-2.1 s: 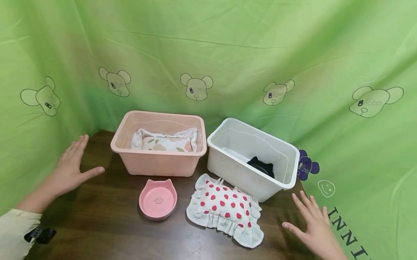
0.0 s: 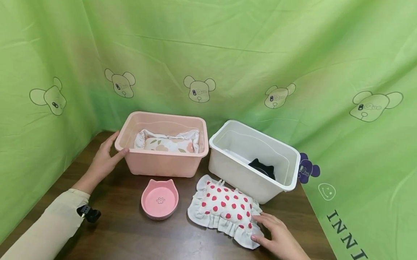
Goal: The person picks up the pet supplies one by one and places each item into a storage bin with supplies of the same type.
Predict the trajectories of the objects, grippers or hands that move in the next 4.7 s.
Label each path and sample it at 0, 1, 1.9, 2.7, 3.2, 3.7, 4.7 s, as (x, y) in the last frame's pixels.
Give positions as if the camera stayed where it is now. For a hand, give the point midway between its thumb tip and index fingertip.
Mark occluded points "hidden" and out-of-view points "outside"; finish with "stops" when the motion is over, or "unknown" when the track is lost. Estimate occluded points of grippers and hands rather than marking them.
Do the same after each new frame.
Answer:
white ruffled pillow with red strawberry print: (226, 207) (226, 205) (223, 205) (225, 190) (232, 185) (246, 172) (246, 150)
right hand: (262, 227) (258, 224) (261, 209) (265, 193) (277, 187) (294, 180) (293, 157)

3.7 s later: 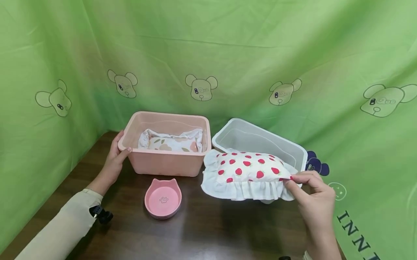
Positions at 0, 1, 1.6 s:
white ruffled pillow with red strawberry print: (248, 172) (248, 148) (228, 135)
right hand: (299, 180) (298, 156) (273, 136)

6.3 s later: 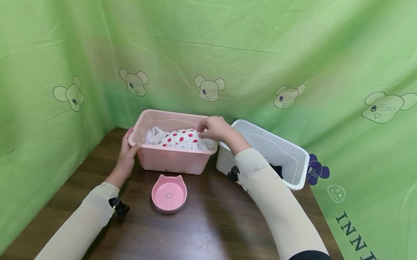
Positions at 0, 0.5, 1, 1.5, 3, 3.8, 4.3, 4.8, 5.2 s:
right hand: (209, 134) (209, 136) (208, 142) (208, 148) (198, 168) (194, 173) (191, 176) stops

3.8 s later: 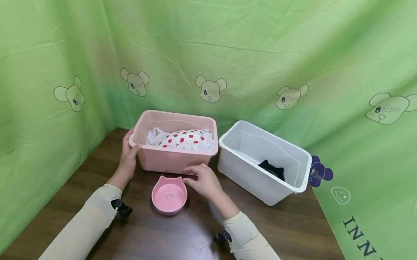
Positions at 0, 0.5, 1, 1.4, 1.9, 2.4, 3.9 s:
pink cat-ear pet bowl: (169, 196) (169, 196) (169, 196) (170, 196) (170, 197) (170, 198) (180, 197)

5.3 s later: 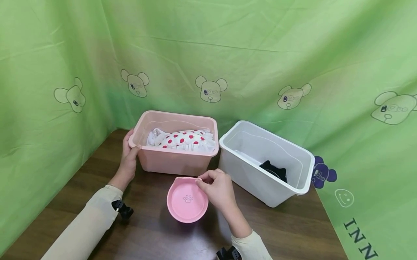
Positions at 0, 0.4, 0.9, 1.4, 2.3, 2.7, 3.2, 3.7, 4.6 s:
pink cat-ear pet bowl: (188, 199) (195, 195) (205, 191) (214, 187) (226, 177) (231, 168) (239, 156) (247, 145) (250, 135)
right hand: (209, 180) (215, 175) (225, 171) (233, 168) (247, 158) (252, 149) (260, 138) (267, 126) (270, 119)

